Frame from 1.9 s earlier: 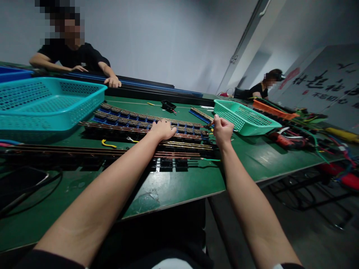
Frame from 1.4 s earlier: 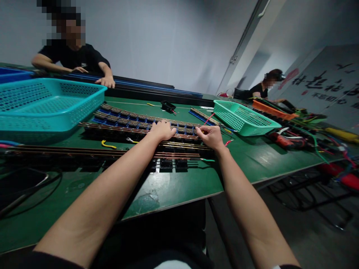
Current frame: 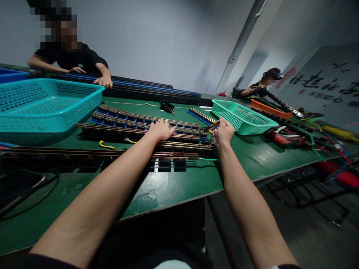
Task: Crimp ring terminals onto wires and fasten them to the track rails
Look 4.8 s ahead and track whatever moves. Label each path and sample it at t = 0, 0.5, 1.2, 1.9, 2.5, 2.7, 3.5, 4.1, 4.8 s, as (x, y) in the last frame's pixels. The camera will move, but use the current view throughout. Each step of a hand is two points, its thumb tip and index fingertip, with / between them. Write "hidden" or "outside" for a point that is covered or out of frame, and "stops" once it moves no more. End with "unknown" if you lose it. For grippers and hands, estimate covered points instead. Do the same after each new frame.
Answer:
yellow and black pliers: (214, 126) (219, 126) (216, 130) (218, 130) (219, 130) (218, 132) (222, 139) (226, 146) (213, 145)
right hand: (222, 114)/(218, 123) (229, 118)/(223, 118) (224, 120)/(219, 124) (196, 137)/(201, 143) (229, 120)/(222, 126) (234, 119)/(227, 126) (241, 138)/(233, 135) (250, 146)/(240, 143) (216, 143)/(212, 149)

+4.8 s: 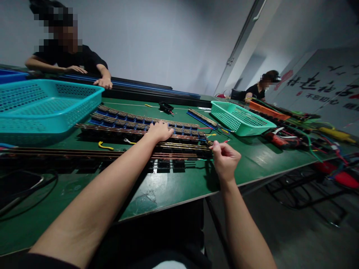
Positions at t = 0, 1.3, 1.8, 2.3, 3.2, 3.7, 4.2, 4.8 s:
yellow and black pliers: (211, 146) (219, 146) (221, 147) (231, 155) (218, 156) (220, 156) (226, 155) (227, 155)
right hand: (214, 144)/(210, 150) (239, 138)/(228, 143) (243, 143)/(233, 144) (257, 153)/(248, 153) (212, 159)/(211, 162) (214, 156)/(215, 155) (243, 149)/(239, 151) (254, 153)/(245, 153)

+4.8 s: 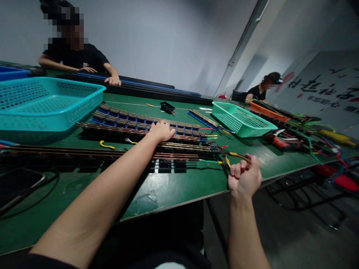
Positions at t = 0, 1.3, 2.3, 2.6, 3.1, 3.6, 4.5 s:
yellow and black pliers: (230, 157) (220, 173) (216, 173) (215, 174) (219, 174) (236, 178) (212, 125)
right hand: (257, 155)/(248, 155) (241, 172)/(236, 176) (223, 181)/(222, 190) (221, 183)/(222, 192) (245, 173)/(237, 179) (270, 182)/(260, 182) (218, 116)/(214, 120)

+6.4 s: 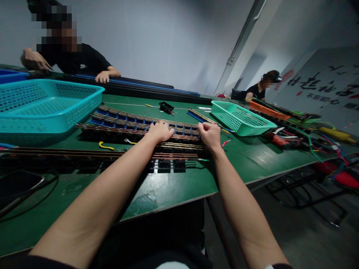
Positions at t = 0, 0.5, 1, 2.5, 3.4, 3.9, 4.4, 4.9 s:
yellow and black pliers: (211, 128) (212, 128) (217, 128) hidden (218, 134) (220, 136) (219, 145) (220, 149)
right hand: (200, 124)/(201, 133) (220, 120)/(216, 124) (227, 117)/(222, 120) (197, 137)/(200, 144) (226, 124)/(227, 127) (232, 127)/(232, 130) (235, 140)/(235, 144) (237, 148)/(237, 150)

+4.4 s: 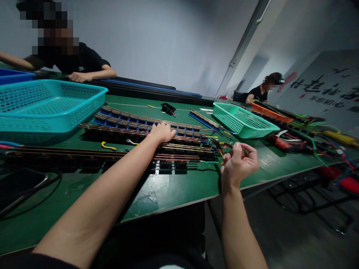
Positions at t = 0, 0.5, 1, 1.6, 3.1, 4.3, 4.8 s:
yellow and black pliers: (222, 147) (222, 151) (222, 151) (218, 150) (223, 151) (233, 160) (226, 155)
right hand: (238, 143)/(238, 146) (239, 150)/(240, 153) (239, 151)/(239, 154) (228, 146)/(226, 149) (243, 150)/(240, 150) (255, 157)/(249, 158) (233, 150)/(230, 157)

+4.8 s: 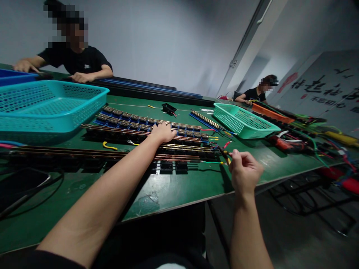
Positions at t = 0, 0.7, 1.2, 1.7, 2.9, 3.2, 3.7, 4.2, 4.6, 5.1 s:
yellow and black pliers: (227, 155) (223, 161) (230, 160) (236, 162) (217, 174) (215, 175) (222, 176) (254, 176) (221, 124) (213, 127)
right hand: (234, 150)/(231, 157) (216, 162)/(219, 165) (248, 157)/(244, 159) (249, 160)/(248, 158) (226, 181)/(225, 190) (220, 187)/(223, 199) (248, 174)/(242, 179) (297, 184)/(293, 184) (235, 112)/(231, 117) (220, 117)/(217, 122)

